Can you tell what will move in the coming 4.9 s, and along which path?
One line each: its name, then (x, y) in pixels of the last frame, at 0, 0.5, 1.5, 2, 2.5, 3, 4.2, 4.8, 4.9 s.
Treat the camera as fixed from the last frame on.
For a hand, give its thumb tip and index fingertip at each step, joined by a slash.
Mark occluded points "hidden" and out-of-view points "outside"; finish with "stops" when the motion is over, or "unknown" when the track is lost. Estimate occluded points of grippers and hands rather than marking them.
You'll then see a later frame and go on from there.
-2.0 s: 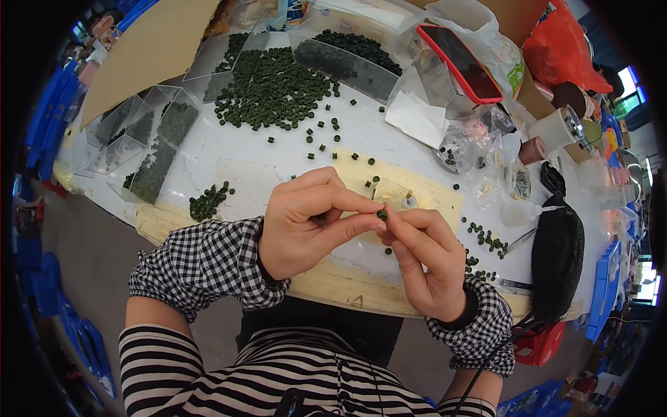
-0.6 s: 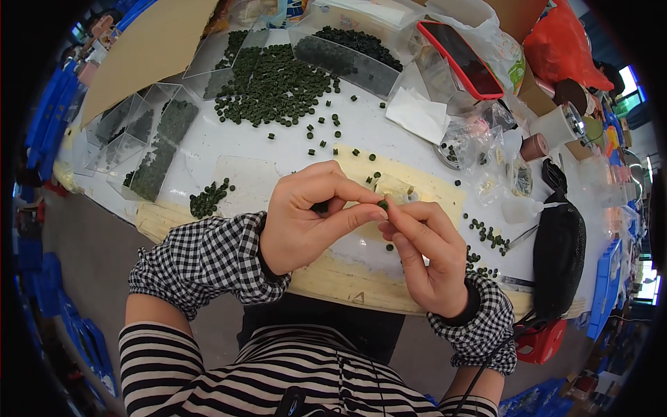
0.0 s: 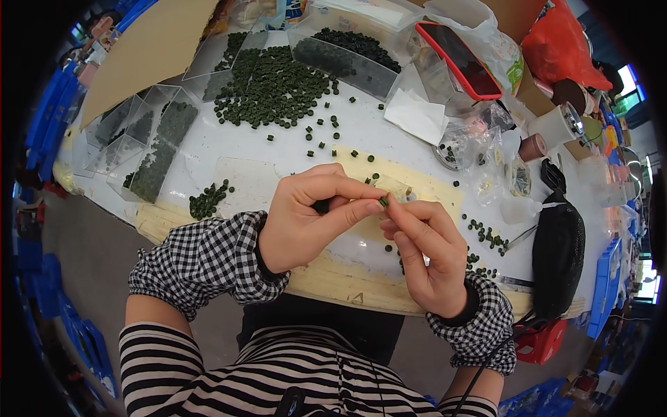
small dark green bead: (384, 201) (384, 203) (388, 213) (389, 221) (388, 227) (392, 228) (391, 224) stops
handful of dark green beads: (321, 206) (323, 217) (324, 214) (332, 222) (339, 219) (341, 220) (331, 223) stops
left hand: (368, 213)/(379, 197) (365, 217)/(384, 193) (373, 226)/(381, 209) (377, 233)/(385, 223) (379, 226)/(387, 231) (379, 229)/(392, 231) (376, 233)/(386, 224) (372, 232)/(386, 222) (373, 228)/(386, 218)
right hand: (395, 233)/(389, 200) (393, 233)/(390, 202) (396, 235)/(395, 206) (400, 231)/(401, 214) (397, 237)/(401, 219) stops

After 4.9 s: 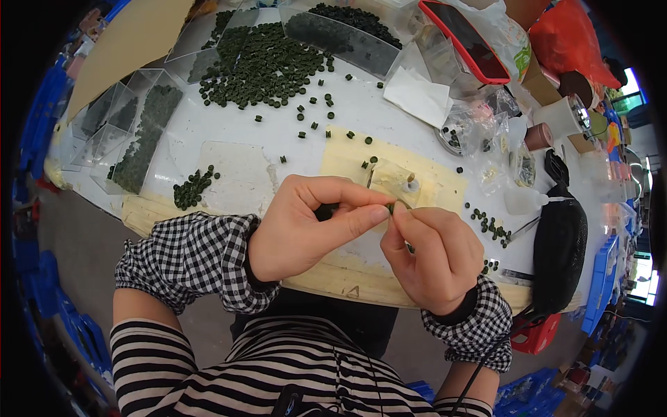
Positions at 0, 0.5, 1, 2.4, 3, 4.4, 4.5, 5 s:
left hand: (371, 217)/(385, 207) (372, 205)/(380, 211) (374, 213)/(379, 224) (376, 222)/(380, 219) (362, 214)/(382, 191) (360, 208)/(381, 188) (359, 207)/(381, 186) (355, 207)/(386, 187)
right hand: (399, 218)/(404, 210) (401, 224)/(398, 201) (397, 225)/(397, 207) (396, 211)/(403, 208) (391, 221)/(394, 201) (395, 228)/(385, 199) stops

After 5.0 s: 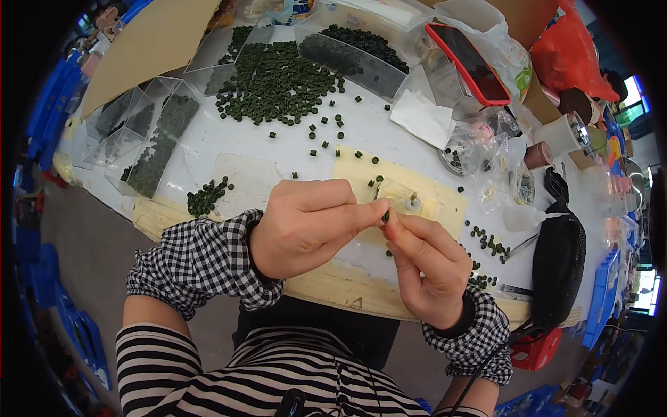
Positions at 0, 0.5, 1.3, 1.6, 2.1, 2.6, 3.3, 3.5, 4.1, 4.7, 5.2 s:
small dark green bead: (386, 216) (387, 214) (388, 210) (388, 211) (386, 211) (386, 211) (385, 218) (385, 219) (382, 199) (389, 224) (389, 227)
thin needle applicator: (413, 197) (413, 197) (413, 197) (413, 197) (413, 197) (413, 197) (413, 197) (413, 197) (413, 197) (431, 225) (414, 226)
handful of dark green beads: hidden hidden (333, 204) (336, 205) (319, 214) (319, 215) (317, 219) (317, 221) (327, 200) (328, 221) (328, 223)
left hand: (359, 222)/(389, 204) (368, 220)/(386, 201) (375, 215)/(389, 209) (377, 212)/(392, 210) (368, 221)/(382, 202) (367, 221)/(379, 201) (369, 229)/(375, 211) (368, 229)/(374, 211) (370, 206)/(376, 202) (374, 232)/(383, 221) (373, 234)/(383, 223)
right hand: (392, 243)/(388, 218) (397, 240)/(393, 213) stops

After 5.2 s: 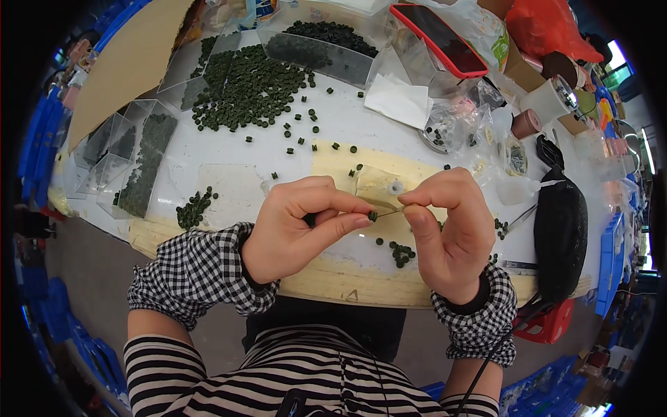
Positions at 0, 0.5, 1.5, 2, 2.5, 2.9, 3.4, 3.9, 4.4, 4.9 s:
small dark green bead: (372, 216) (369, 213) (359, 187) hidden hidden hidden hidden hidden hidden hidden
thin needle applicator: (394, 212) (408, 182) (394, 180) (394, 180) (394, 180) (394, 180) (398, 180) (403, 180) (396, 178) (396, 178)
small dark green bead: hidden hidden hidden hidden hidden hidden hidden (361, 207) (355, 194) (357, 196)
handful of dark green beads: (310, 219) (307, 219) (298, 199) (280, 154) (296, 185) (328, 241) (329, 245) (319, 223) (307, 196) (306, 198)
left hand: (357, 224)/(366, 212) (354, 222)/(363, 208) (346, 203)/(353, 188) (316, 154)/(326, 153) (310, 149)/(332, 152) (357, 210)/(349, 248) (362, 222)/(388, 230) (348, 198)/(374, 200) (339, 196)/(358, 185) (343, 199)/(355, 186)
right hand: (401, 208)/(409, 197) (417, 182)/(426, 174) (378, 219)/(373, 189) (386, 256)/(390, 249) (380, 244)/(386, 234) (418, 181)/(423, 174) (408, 186)/(417, 179) (414, 184)/(421, 175) (398, 211)/(399, 192) (382, 223)/(366, 194)

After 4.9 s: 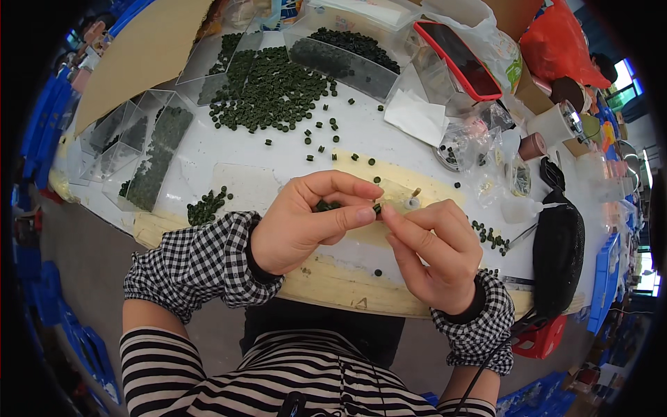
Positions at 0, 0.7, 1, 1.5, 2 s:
handful of dark green beads: (326, 206) (321, 205) (316, 208) (315, 211) (315, 214)
right hand: (397, 235)/(388, 208) (392, 232)/(384, 205) (392, 232)/(383, 204) (386, 238)/(377, 207) (383, 239)/(377, 208)

